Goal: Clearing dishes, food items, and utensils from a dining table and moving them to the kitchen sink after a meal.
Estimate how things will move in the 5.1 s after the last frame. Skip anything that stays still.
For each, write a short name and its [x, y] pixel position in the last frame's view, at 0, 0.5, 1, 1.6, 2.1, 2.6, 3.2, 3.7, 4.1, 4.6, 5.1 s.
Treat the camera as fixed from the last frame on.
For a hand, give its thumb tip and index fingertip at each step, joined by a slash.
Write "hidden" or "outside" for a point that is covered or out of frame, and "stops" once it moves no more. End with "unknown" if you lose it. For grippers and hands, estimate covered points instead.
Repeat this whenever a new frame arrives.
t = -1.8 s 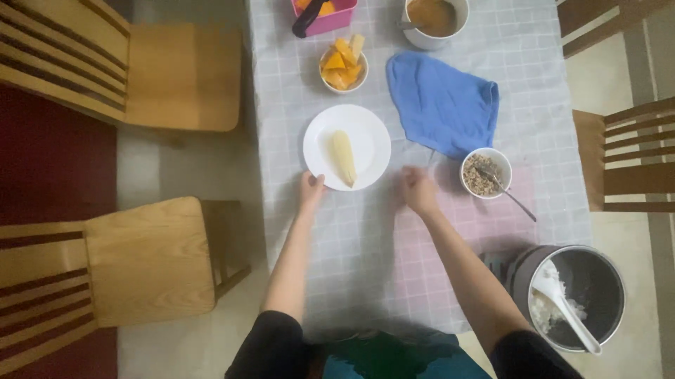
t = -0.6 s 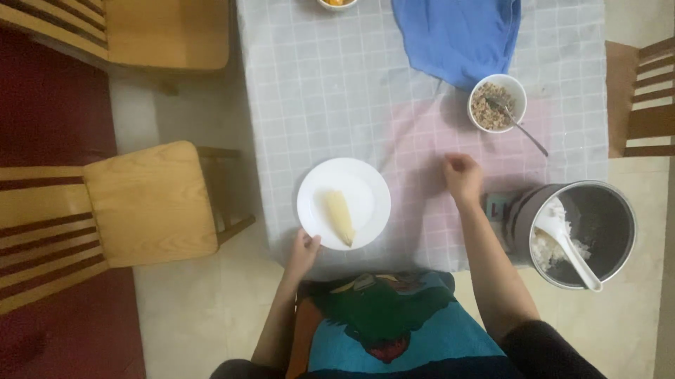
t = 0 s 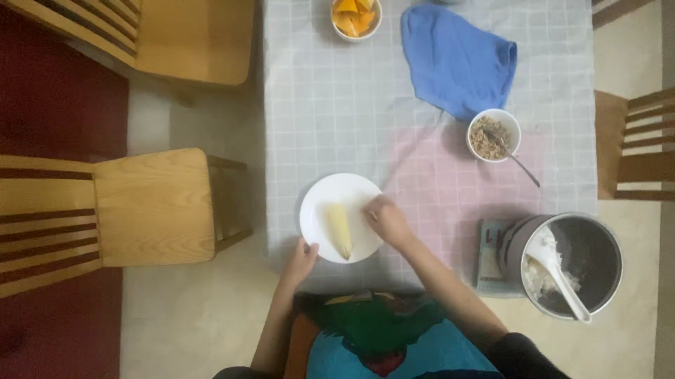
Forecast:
white plate with corn cob: [344, 218] [342, 220] [342, 218] [341, 215] [345, 218] [416, 197] [417, 191] stops
small white cup of orange peels: [355, 16] [355, 16] [356, 18] [401, 145] [422, 210] [461, 234] [362, 293] outside outside outside outside
left hand: [316, 245]/[311, 242] [313, 235]/[310, 238] [315, 239]/[310, 235] [310, 237]/[308, 229] [315, 236]/[308, 225] [378, 202]/[370, 191] [341, 325]/[329, 317] outside outside outside outside
right hand: [369, 213]/[367, 207] [376, 195]/[370, 186] [369, 34]/[365, 33] [414, 158]/[413, 149] [434, 228]/[429, 218] [476, 251]/[469, 235] [382, 291]/[366, 278] outside outside outside outside

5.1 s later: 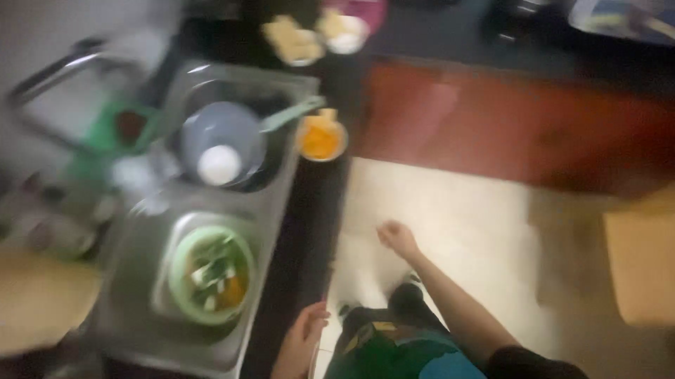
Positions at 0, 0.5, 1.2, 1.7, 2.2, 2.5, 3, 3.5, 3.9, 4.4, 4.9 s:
white soup bowl with ladle: outside outside outside outside outside outside outside outside outside outside [506, 297]
left hand: [323, 318]/[326, 305] [510, 337]/[510, 324] outside outside outside outside outside outside outside outside [490, 324]/[470, 300]
right hand: [382, 229]/[385, 235] outside outside outside outside outside outside outside outside outside [549, 287]/[512, 282]

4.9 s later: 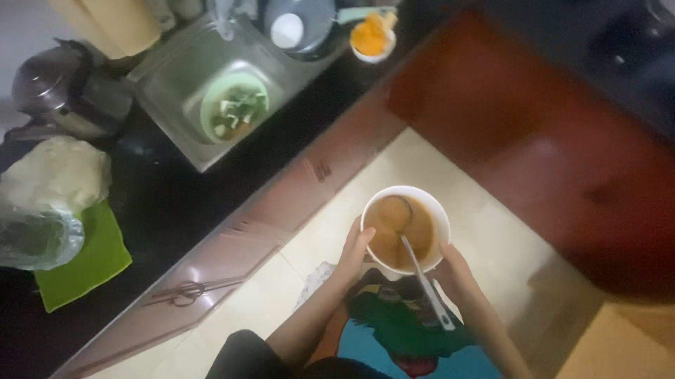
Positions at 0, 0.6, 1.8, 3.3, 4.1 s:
small white cup of orange peels: [372, 39] [372, 39] [372, 39] [372, 39] [386, 32]
white soup bowl with ladle: [405, 230] [447, 51] outside outside outside
left hand: [371, 230]/[374, 214] [418, 63]/[402, 60] outside outside [369, 3]/[378, 14]
right hand: [447, 244]/[426, 237] [473, 61]/[459, 65] outside outside [409, 24]/[403, 36]

